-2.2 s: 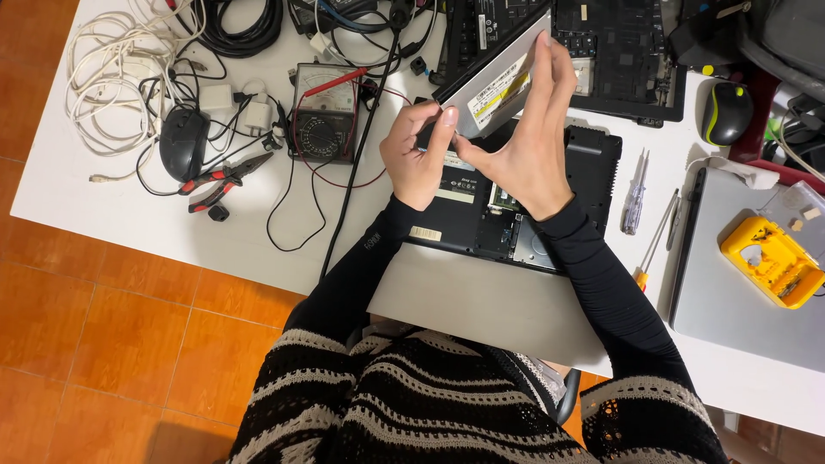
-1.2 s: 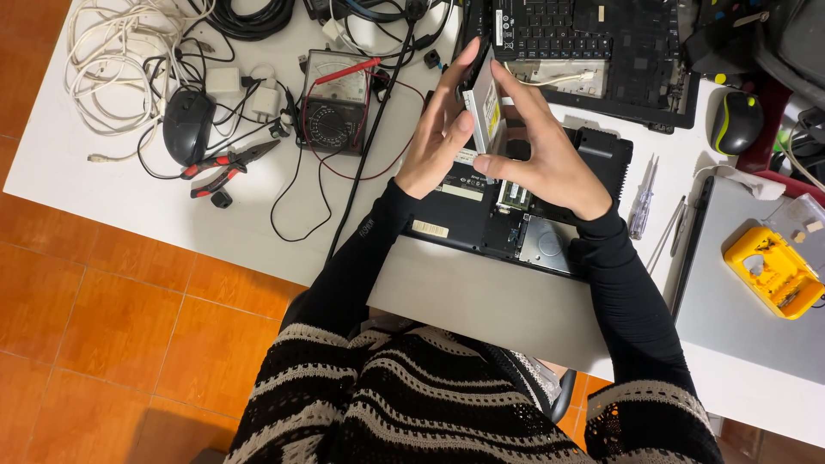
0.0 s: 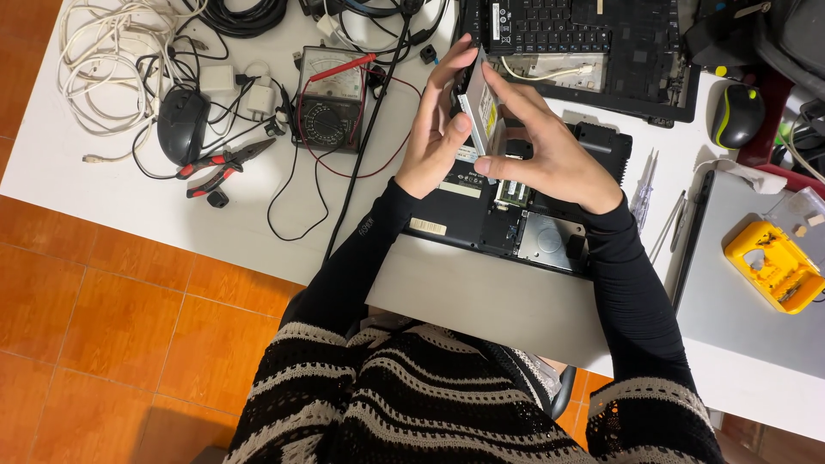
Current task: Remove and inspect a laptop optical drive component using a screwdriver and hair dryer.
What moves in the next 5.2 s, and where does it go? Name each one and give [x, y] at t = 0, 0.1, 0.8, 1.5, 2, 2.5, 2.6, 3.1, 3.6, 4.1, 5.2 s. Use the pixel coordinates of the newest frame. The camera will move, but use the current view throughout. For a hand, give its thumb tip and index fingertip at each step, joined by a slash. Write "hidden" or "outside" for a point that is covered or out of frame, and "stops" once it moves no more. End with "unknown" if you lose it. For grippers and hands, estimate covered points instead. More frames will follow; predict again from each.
silver laptop optical drive: [481, 106] [479, 107] [476, 111] [481, 124] [482, 129] [482, 133] [481, 133] [481, 130] [476, 112] [465, 109] [478, 114]
left hand: [466, 123]/[467, 61] [466, 124]/[467, 61] [468, 145]/[463, 80] [462, 194]/[458, 56] [466, 210]/[469, 63] [465, 214]/[469, 65] [464, 214]/[469, 66] [452, 217]/[472, 68] [446, 140]/[458, 72] [435, 107]/[440, 65] [469, 154]/[425, 55]
right hand: [477, 172]/[486, 67] [478, 173]/[486, 68] [472, 187]/[480, 71] [481, 204]/[486, 86] [487, 207]/[480, 101] [485, 206]/[476, 106] [485, 207]/[476, 107] [483, 209]/[474, 103] [484, 168]/[487, 102] [492, 137]/[491, 112] [485, 157]/[472, 130]

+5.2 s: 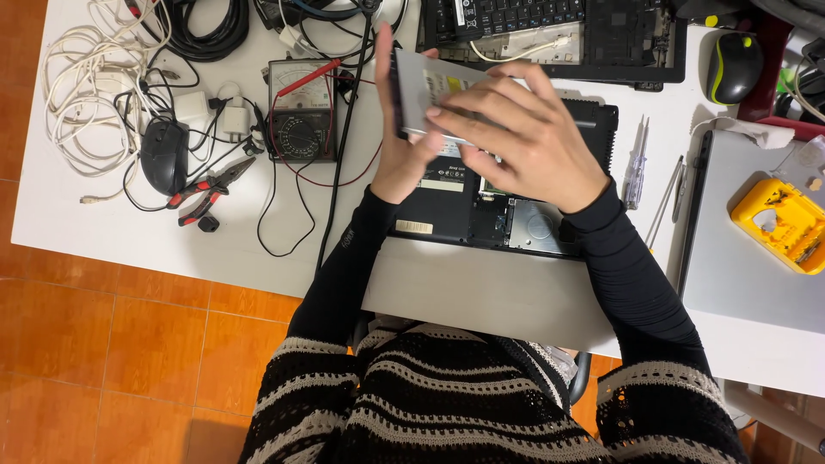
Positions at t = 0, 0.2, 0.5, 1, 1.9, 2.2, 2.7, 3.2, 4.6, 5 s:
silver laptop optical drive: [442, 98] [441, 97] [444, 96] [460, 121] [493, 151] [512, 155] [511, 124] [510, 124] [509, 132] [508, 133]
left hand: [436, 142]/[382, 40] [464, 150]/[399, 50] [473, 150]/[401, 50] [394, 100]/[443, 49] [434, 125]/[502, 70] [456, 136]/[501, 127] [488, 168]/[495, 125] [495, 173]/[502, 134] [501, 193]/[511, 145] [501, 194]/[514, 147]
right hand: [456, 142]/[436, 116] [449, 142]/[439, 113] [455, 148]/[443, 115] [490, 192]/[504, 130] [515, 197]/[516, 185] [536, 192]/[567, 192] [577, 167]/[616, 135] [548, 173]/[550, 166] [551, 177]/[543, 181] [547, 180]/[536, 186]

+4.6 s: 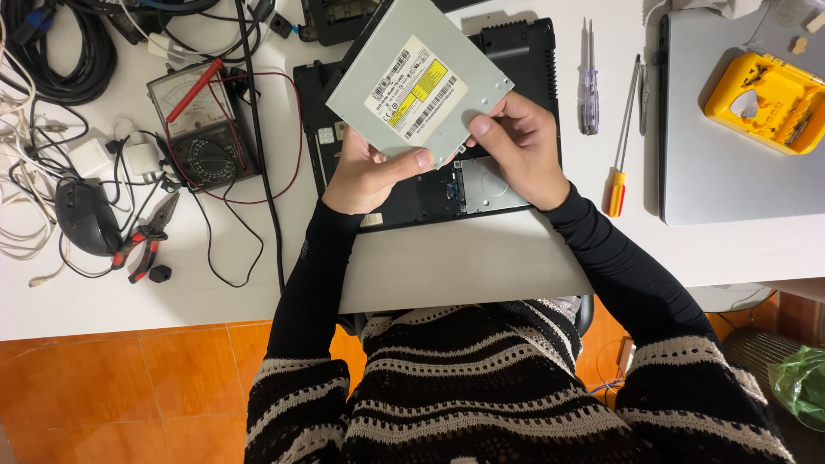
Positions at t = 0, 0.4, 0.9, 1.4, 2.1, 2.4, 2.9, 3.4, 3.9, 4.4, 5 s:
silver laptop optical drive: [416, 84] [415, 86] [414, 89] [413, 87] [410, 87] [411, 90] [436, 131] [436, 131] [442, 113] [432, 85] [435, 103]
left hand: [427, 157]/[424, 97] [427, 159]/[426, 100] [423, 162]/[427, 107] [428, 164]/[424, 108] [415, 160]/[407, 103] [412, 161]/[404, 106] [396, 135]/[393, 107] [401, 142]/[395, 121] [383, 116]/[381, 108] [385, 116]/[396, 97] [405, 130]/[411, 97]
right hand: [479, 120]/[473, 126] [476, 124]/[469, 133] [483, 118]/[464, 139] [474, 128]/[461, 125] [469, 134]/[463, 123] [489, 113]/[479, 118] [484, 133]/[497, 125] [481, 132]/[495, 113] [486, 125]/[490, 114] [502, 121]/[495, 101] [492, 116]/[486, 107]

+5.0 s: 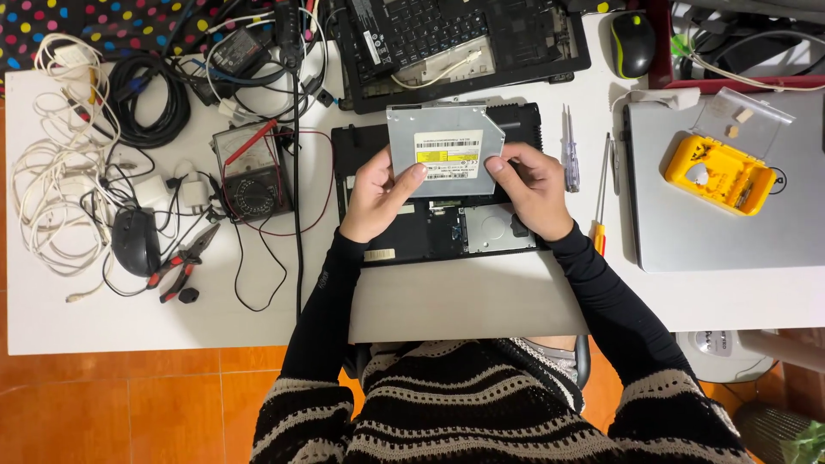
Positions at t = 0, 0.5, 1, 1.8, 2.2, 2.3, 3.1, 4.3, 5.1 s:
silver laptop optical drive: [445, 151] [437, 136] [440, 140] [449, 153] [465, 175] [469, 179] [467, 192] [469, 210] [459, 201]
left hand: [420, 170]/[425, 145] [418, 160]/[418, 129] [421, 164]/[420, 132] [432, 180]/[429, 141] [440, 189]/[447, 155] [445, 195]/[452, 162] [441, 197]/[447, 178] [437, 216]/[441, 192] [429, 203]/[432, 188]
right hand: [493, 164]/[487, 157] [478, 169]/[469, 161] [482, 172]/[469, 163] [498, 160]/[484, 153] [508, 153]/[492, 153] [508, 153]/[493, 155] [507, 169]/[501, 174] [485, 218]/[490, 197] [488, 210]/[486, 181]

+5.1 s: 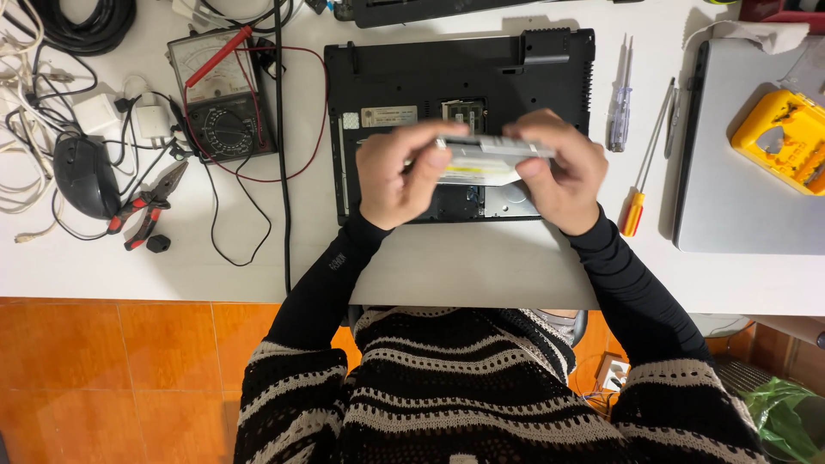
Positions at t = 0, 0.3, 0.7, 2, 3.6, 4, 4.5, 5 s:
silver laptop optical drive: [487, 157] [457, 120] [457, 101] [491, 109] [446, 120] [456, 104] [439, 89] [436, 83]
screwdriver with yellow and red handle: [650, 159] [650, 159] [650, 159] [650, 159] [650, 159] [650, 159] [644, 153] [625, 173]
left hand: [451, 158]/[457, 139] [389, 84]/[412, 72] [399, 79]/[421, 75] [440, 114]/[451, 99] [425, 106]/[432, 87] [429, 96]/[440, 73] [417, 79]/[426, 55] [414, 78]/[423, 55]
right hand: [520, 170]/[521, 133] [504, 141]/[494, 109] [500, 134]/[486, 112] [556, 102]/[547, 69] [614, 109]/[634, 68] [819, 202]/[824, 198] [602, 205]/[631, 198] [614, 213]/[635, 208]

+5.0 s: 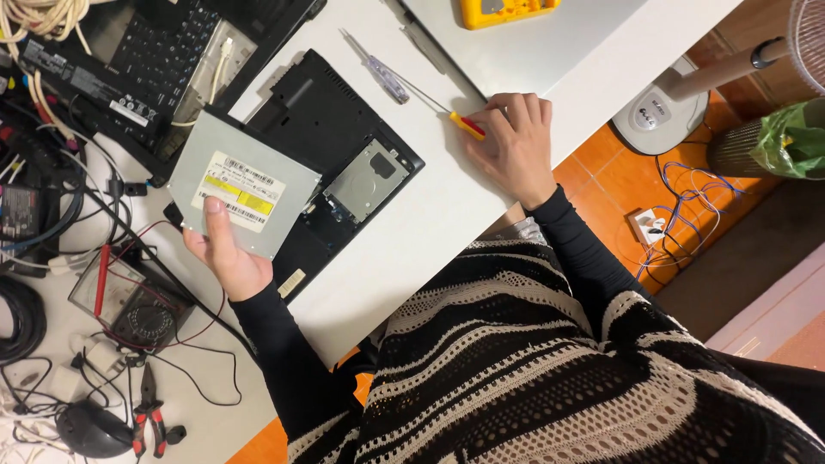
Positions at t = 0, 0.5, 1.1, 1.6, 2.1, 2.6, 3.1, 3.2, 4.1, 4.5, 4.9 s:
silver laptop optical drive: [241, 186] [238, 187] [223, 198] [213, 168] [196, 155] [201, 168] [182, 172] [191, 169] [196, 182] [200, 185] [205, 187]
screwdriver with yellow and red handle: [438, 107] [467, 100] hidden hidden hidden hidden hidden hidden outside outside outside
left hand: [215, 202]/[214, 176] [209, 207]/[204, 182] [195, 214]/[191, 195] [195, 189]/[191, 160] [186, 169]/[168, 147] [193, 186]/[175, 175] [185, 202]/[162, 186] [190, 198]/[170, 182] [192, 200]/[163, 190] [196, 203]/[169, 194] [201, 204]/[171, 190]
right hand: [468, 135]/[476, 120] [490, 132]/[505, 118] outside unknown

